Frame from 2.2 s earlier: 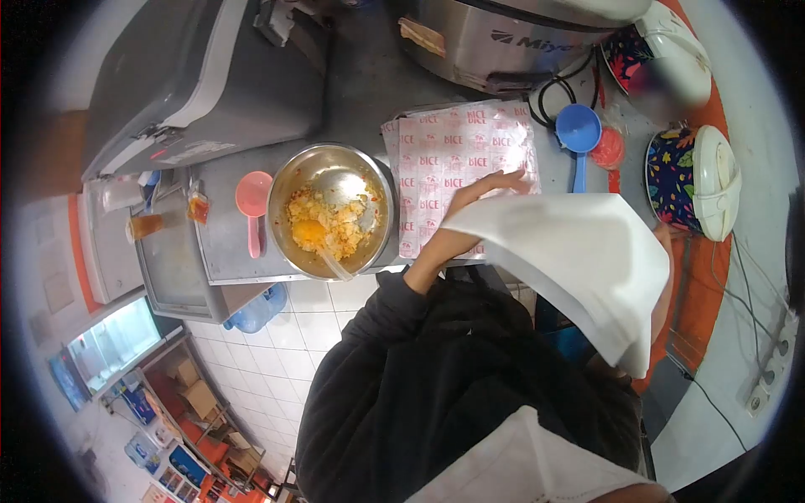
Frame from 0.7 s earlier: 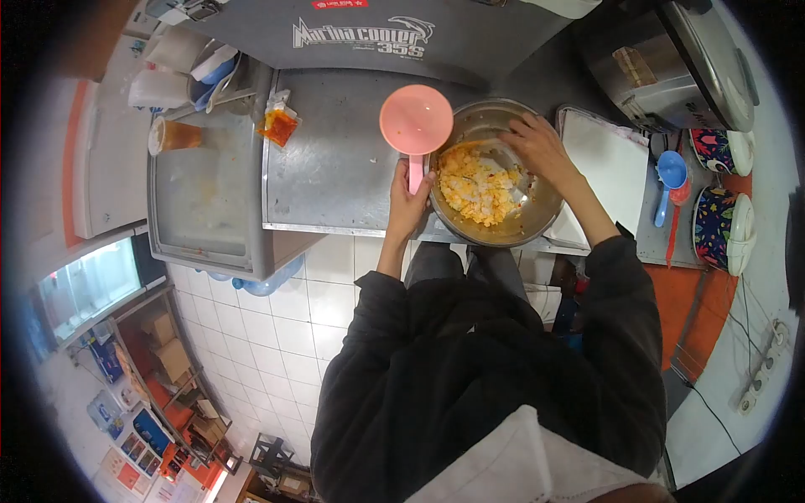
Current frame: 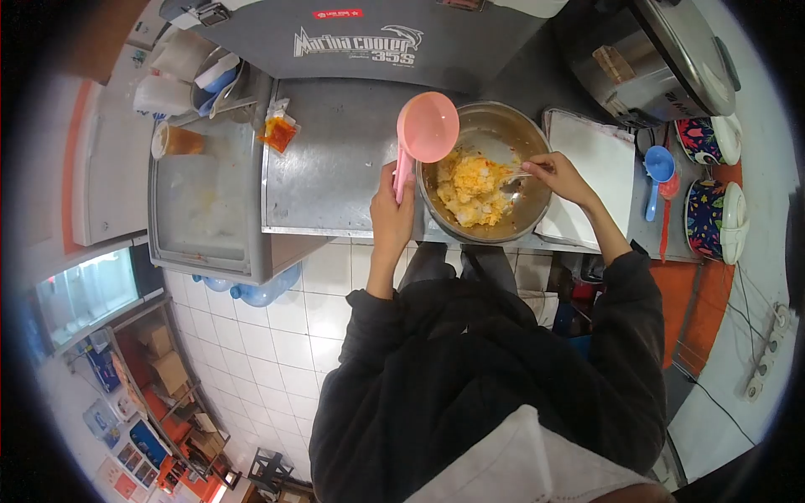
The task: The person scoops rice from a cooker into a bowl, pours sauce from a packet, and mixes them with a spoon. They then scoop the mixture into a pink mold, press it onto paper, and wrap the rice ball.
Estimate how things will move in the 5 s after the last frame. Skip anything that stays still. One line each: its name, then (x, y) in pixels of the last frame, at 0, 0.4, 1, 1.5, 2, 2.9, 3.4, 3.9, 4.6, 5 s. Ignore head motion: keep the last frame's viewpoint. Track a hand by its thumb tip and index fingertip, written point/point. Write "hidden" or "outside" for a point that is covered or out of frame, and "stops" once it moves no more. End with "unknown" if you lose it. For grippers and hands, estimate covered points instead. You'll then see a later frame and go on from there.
pink plastic scoop mold: (426, 131) (481, 147) (435, 125) (438, 118) (487, 147) (440, 126) (453, 128) (477, 142) (450, 118) (448, 118)
translucent plastic rice spoon: (506, 177) (500, 137) (500, 198) (503, 189) (501, 151) (480, 172) (524, 171) (496, 136) (465, 166) (486, 198)
yellow seasoned rice portion: (474, 187) (483, 197) (468, 193) (466, 181) (482, 149) (444, 129) (454, 132) (477, 146) (449, 123) (449, 125)
left hand: (410, 170)/(400, 165) (461, 188)/(457, 187) (425, 168)/(426, 163) (422, 161)/(419, 161) (469, 191)/(468, 193) (430, 168)/(431, 166) (436, 171)/(432, 168) (459, 185)/(457, 184) (434, 163)/(435, 164) (434, 161)/(435, 159)
right hand: (525, 165)/(525, 166) (539, 168)/(534, 141) (520, 193)/(518, 189) (531, 192)/(525, 189) (528, 188)/(516, 170) (502, 169)/(496, 168) (553, 174)/(546, 169) (528, 188)/(519, 161) (511, 182)/(498, 171) (510, 204)/(511, 200)

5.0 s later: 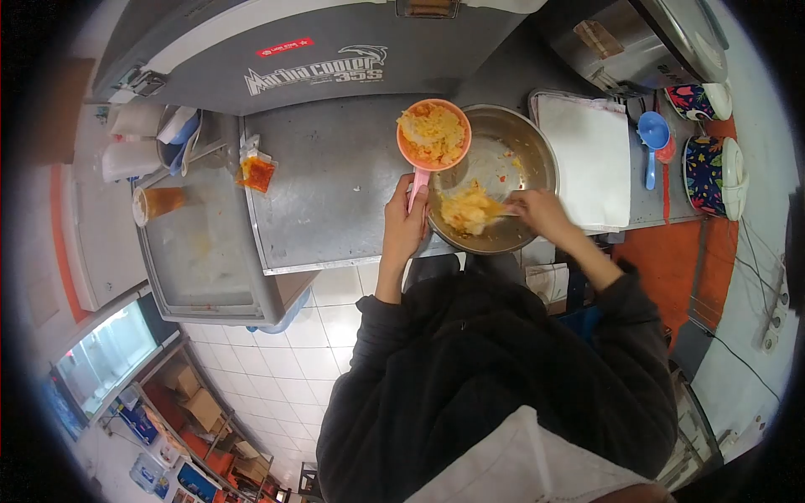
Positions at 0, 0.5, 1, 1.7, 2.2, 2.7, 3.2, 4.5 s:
pink plastic scoop mold: (433, 138) (425, 137) (469, 164) (429, 141) (435, 144) (427, 144) (458, 162) (615, 148)
translucent plastic rice spoon: (485, 210) (498, 196) (496, 163) (458, 193) (519, 190) (465, 180) (488, 148) (501, 172)
yellow seasoned rice portion: (433, 133) (426, 131) (474, 163) (430, 137) (436, 139) (427, 140) (460, 158) (611, 143)
left hand: (426, 182)/(425, 177) (419, 184)/(415, 180) (458, 210)/(452, 202) (425, 189)/(426, 185) (427, 192)/(429, 188) (423, 194)/(422, 187) (443, 209)/(439, 202) (580, 207)/(566, 180)
right hand: (510, 206)/(510, 200) (532, 197)/(524, 190) (531, 211)/(517, 178) (503, 201)/(488, 192) (548, 186)/(539, 180) (501, 187)/(491, 180) (539, 197)/(528, 165) (623, 178)/(620, 156)

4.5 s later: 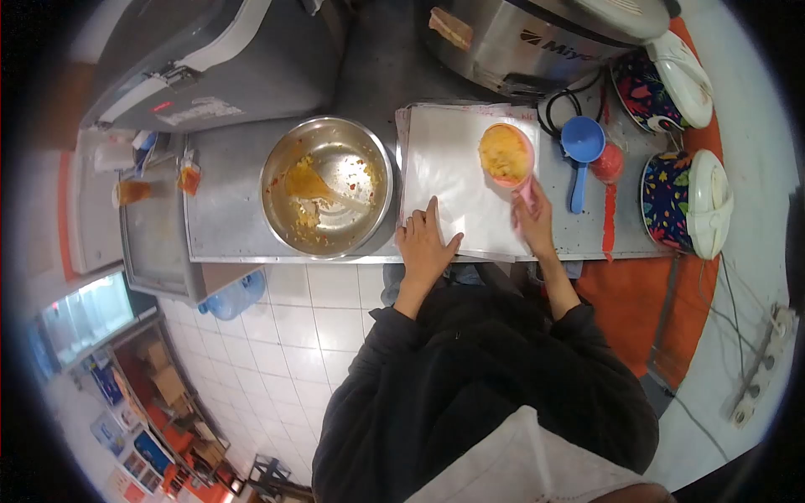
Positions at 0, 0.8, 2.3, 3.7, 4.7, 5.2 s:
pink plastic scoop mold: (507, 158) (359, 150) (287, 173) stops
white wrapping paper sheet: (463, 184) (463, 184) (498, 173) (466, 183) (470, 182) (424, 281)
yellow seasoned rice portion: (504, 153) (476, 176) (476, 176) (476, 176) (480, 180) (429, 300)
left hand: (454, 228)/(431, 197) (479, 245)/(479, 229) (484, 153)/(500, 146) (440, 168)/(436, 157) (451, 169)/(452, 157) (442, 278)/(452, 268)
right hand: (511, 194)/(514, 169) (397, 173)/(372, 150) (533, 153)/(535, 147) (510, 179)/(515, 172) (503, 175)/(501, 156) (423, 321)/(447, 311)

